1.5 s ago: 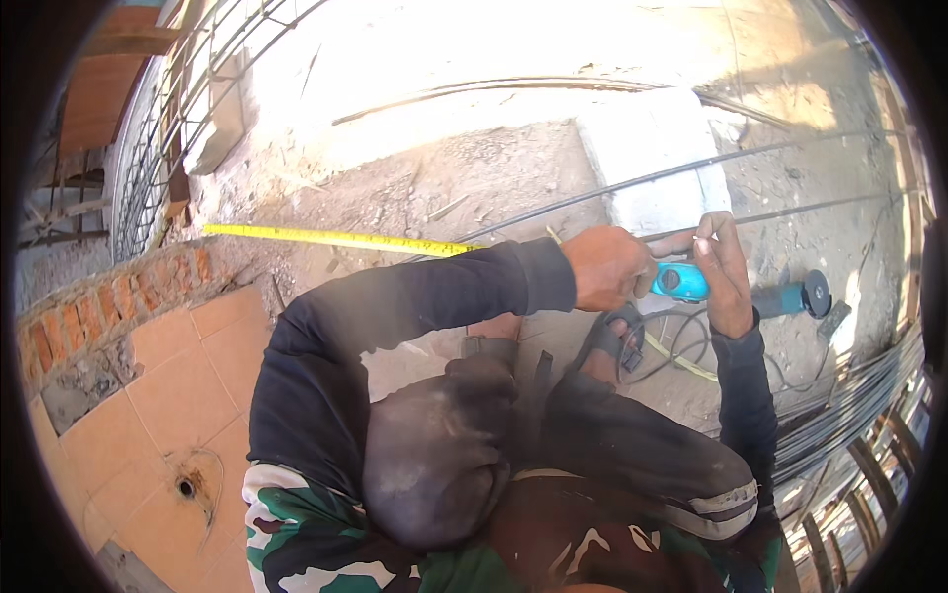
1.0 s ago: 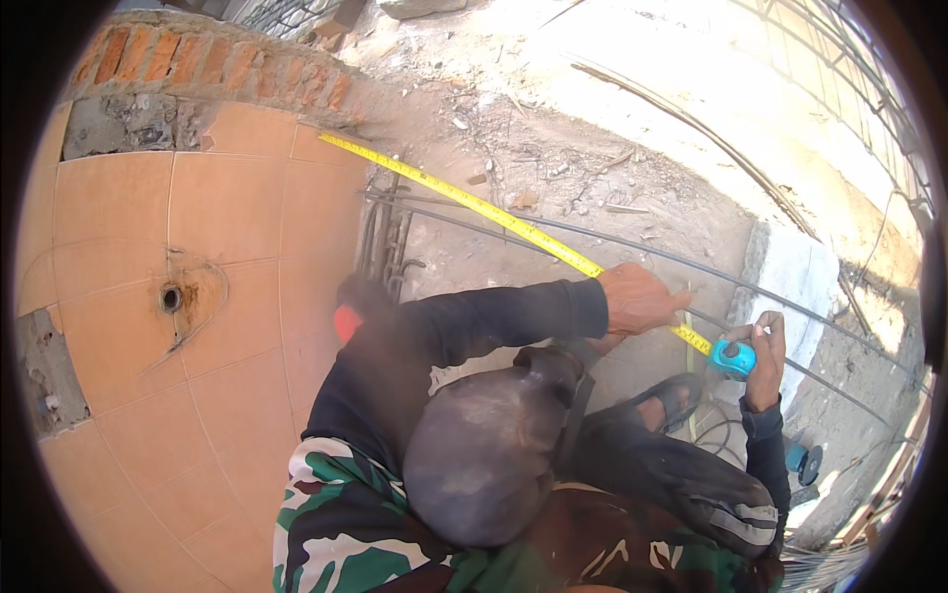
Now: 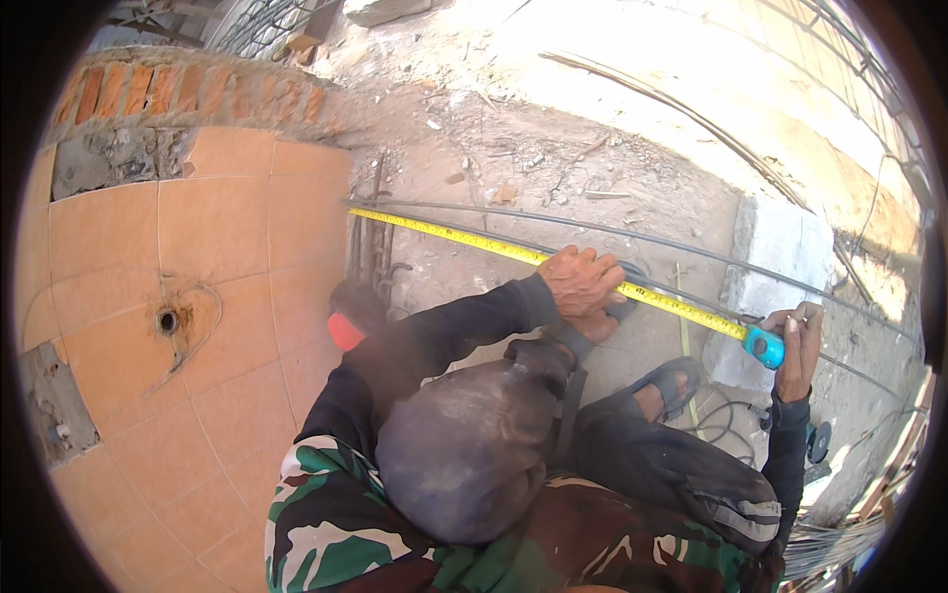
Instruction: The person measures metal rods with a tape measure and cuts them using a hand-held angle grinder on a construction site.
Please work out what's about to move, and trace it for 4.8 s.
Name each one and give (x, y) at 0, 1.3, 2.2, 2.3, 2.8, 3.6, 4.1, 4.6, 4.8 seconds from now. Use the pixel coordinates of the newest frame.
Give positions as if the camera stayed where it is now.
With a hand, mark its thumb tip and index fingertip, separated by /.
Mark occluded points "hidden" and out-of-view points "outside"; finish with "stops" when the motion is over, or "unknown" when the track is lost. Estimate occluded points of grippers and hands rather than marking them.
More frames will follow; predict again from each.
turquoise tape measure with yellow blade: (763, 347) (765, 348) (765, 344) (764, 345) (762, 344) (761, 345) (762, 345) (774, 347) (790, 337)
long steel rebar rod: (659, 286) (667, 288) (666, 289) (667, 288) (666, 288) (665, 289) (666, 289) (685, 295) (725, 309)
left hand: (615, 301)/(601, 279) (619, 304)/(608, 280) (622, 301)/(610, 280) (621, 301)/(609, 280) (617, 299)/(604, 280) (617, 300)/(603, 281) (618, 299)/(607, 279) (627, 303)/(617, 279) (666, 302)/(677, 288)
right hand: (797, 319)/(792, 315) (798, 321)/(793, 319) (797, 318)/(793, 317) (796, 318)/(792, 317) (792, 318)/(790, 317) (792, 320)/(788, 319) (792, 320)/(789, 319) (806, 321)/(800, 321) (813, 316)/(811, 312)

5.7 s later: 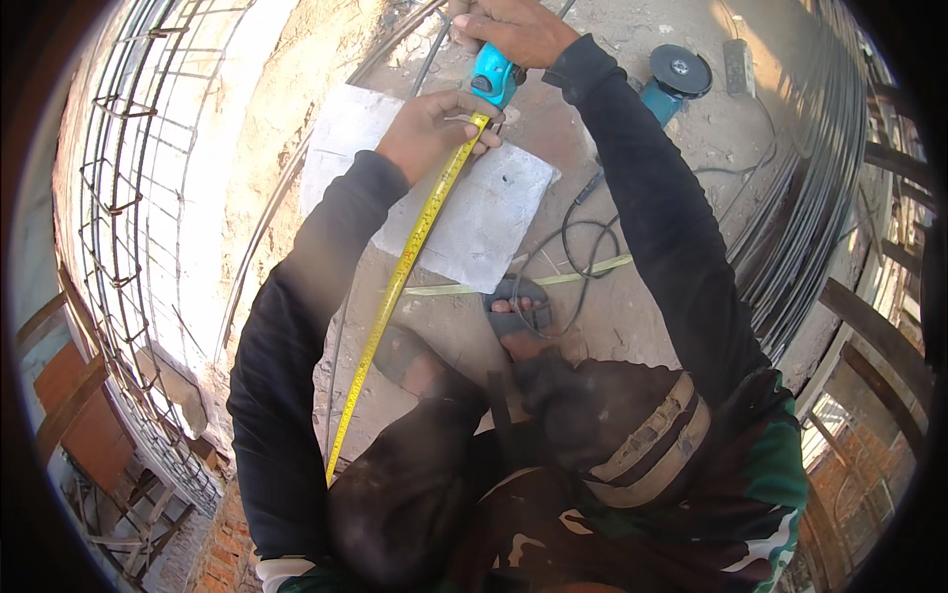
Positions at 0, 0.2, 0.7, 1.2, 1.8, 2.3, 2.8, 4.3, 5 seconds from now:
turquoise tape measure with yellow blade: (495, 76) (522, 52) (547, 27) (569, 23) (562, 20) (560, 17) (549, 19) (578, 31) (570, 30)
long steel rebar rod: (462, 157) (478, 153) (487, 135) (502, 135) (502, 132) (502, 128) (502, 125) (495, 143) (485, 138)
small white chalk piece: hidden hidden hidden hidden (533, 122) (519, 113) (513, 116) (515, 118) (506, 116)
left hand: (475, 127)/(495, 114) (501, 107)/(518, 91) (520, 75)/(537, 63) (546, 66)/(558, 56) (538, 60)/(547, 54) (538, 59)/(547, 50) (526, 58)/(535, 50) (545, 60)/(556, 53) (533, 56)/(549, 49)
right hand: (460, 21)/(461, 16) outside (569, 74)/(555, 74) (619, 39)/(608, 35) (537, 124)/(539, 115) (525, 119)/(526, 112) (521, 121)/(524, 115) (519, 123)/(524, 116) (511, 121)/(516, 116)

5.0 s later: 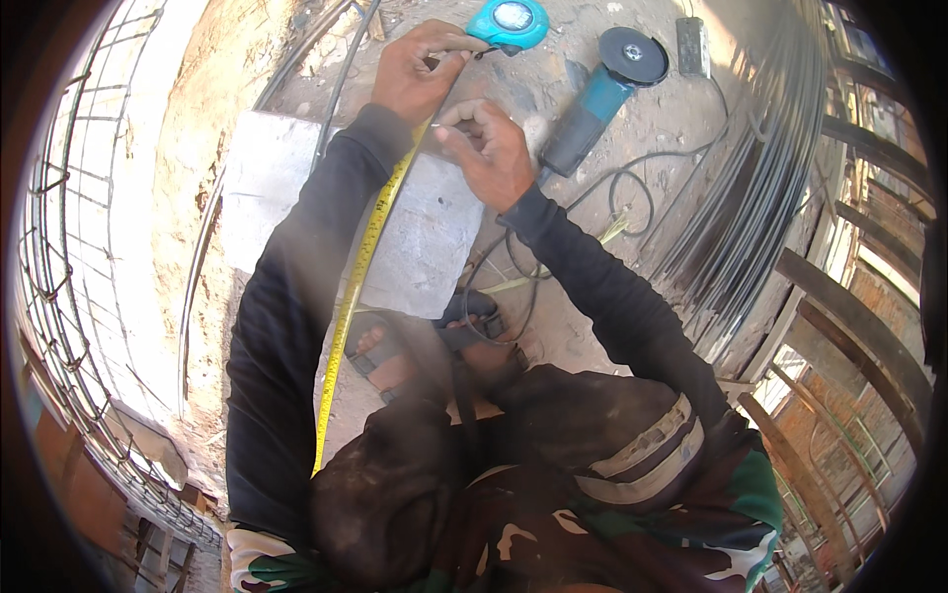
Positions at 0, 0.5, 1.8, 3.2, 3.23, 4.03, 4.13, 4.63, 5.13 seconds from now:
turquoise tape measure with yellow blade: (508, 22) (505, 24) (510, 25) (510, 27) (510, 26) (509, 28) (509, 38) (533, 106) (434, 293)
long steel rebar rod: (413, 156) (412, 159) (410, 170) (409, 172) (409, 172) (402, 172) (387, 201) (337, 354) (337, 354)
left hand: (464, 55)/(482, 45) (462, 61)/(481, 47) (460, 61)/(486, 47) (462, 59)/(490, 46) (462, 59)/(490, 46) (468, 62)/(488, 51) (470, 64)/(488, 56) (446, 226)/(443, 183) (403, 380)/(404, 379)
right hand: (441, 133)/(447, 125) (440, 132)/(446, 124) (439, 136)/(444, 124) (443, 135)/(449, 127) (443, 135)/(449, 127) (518, 65)/(559, 31) (522, 50)/(568, 7) (526, 136)/(514, 80) (426, 330)/(418, 296)

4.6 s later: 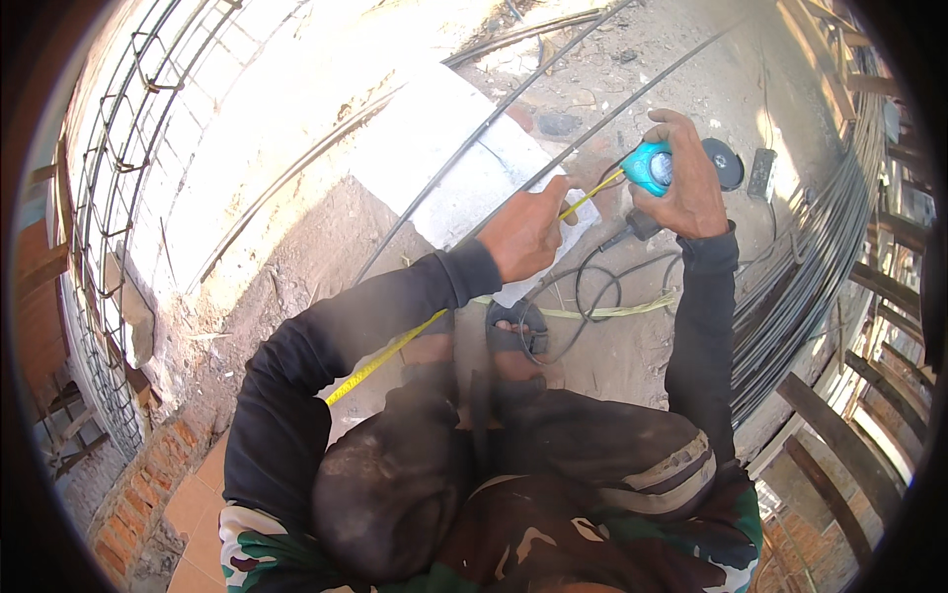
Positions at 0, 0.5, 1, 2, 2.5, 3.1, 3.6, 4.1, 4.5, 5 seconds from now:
turquoise tape measure with yellow blade: (649, 168) (530, 273) (468, 326) (570, 358) (612, 370) stops
long steel rebar rod: (518, 191) (518, 191) (518, 191) (518, 191) (518, 191) (455, 251) (477, 257) (487, 225) (488, 222) (480, 207)
long steel rebar rod: (437, 178) (437, 178) (437, 178) (415, 180) (390, 180) (382, 178) stops
left hand: (557, 227)/(570, 193) (449, 351)/(448, 352) (434, 362)/(433, 343) (358, 262)/(356, 257) (338, 253)/(335, 237) (420, 296)/(415, 286) (431, 296)/(423, 297) (403, 310)/(396, 317) (401, 309)/(391, 317) (389, 309)/(383, 312)
right hand: (643, 182)/(650, 140) (504, 303)/(511, 272) (437, 368)/(447, 323) (623, 299)/(643, 305) (609, 217)/(628, 229) (640, 117)/(624, 115) (664, 97)/(653, 96) (618, 106)/(605, 108) (607, 144)/(610, 141) (501, 289)/(502, 266)

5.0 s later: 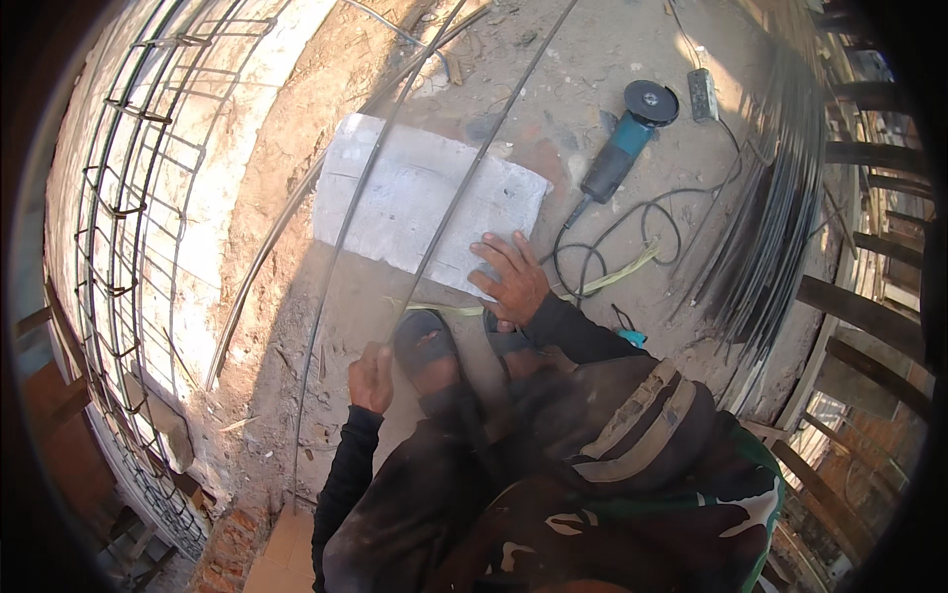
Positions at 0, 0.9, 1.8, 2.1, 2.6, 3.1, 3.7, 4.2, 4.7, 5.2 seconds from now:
long steel rebar rod: (441, 228) (461, 231) (530, 97) (530, 97) (530, 97) (530, 97) (530, 97) (447, 239) stops
teal angle grinder: (627, 141) (630, 137) hidden (897, 268) (737, 44) (638, 97) (643, 127) (597, 134) (568, 139) (567, 140)
left hand: (388, 348)/(386, 353) (401, 354)/(389, 333) (834, 294)/(851, 198) (800, 324)/(831, 248) (707, 150)/(672, 83) (651, 196)/(602, 153) (679, 211)/(637, 191) (439, 247)/(426, 253) (445, 247)/(437, 253) (446, 247)/(436, 251)
right hand: (487, 297)/(478, 275) (615, 135)/(645, 152) unknown

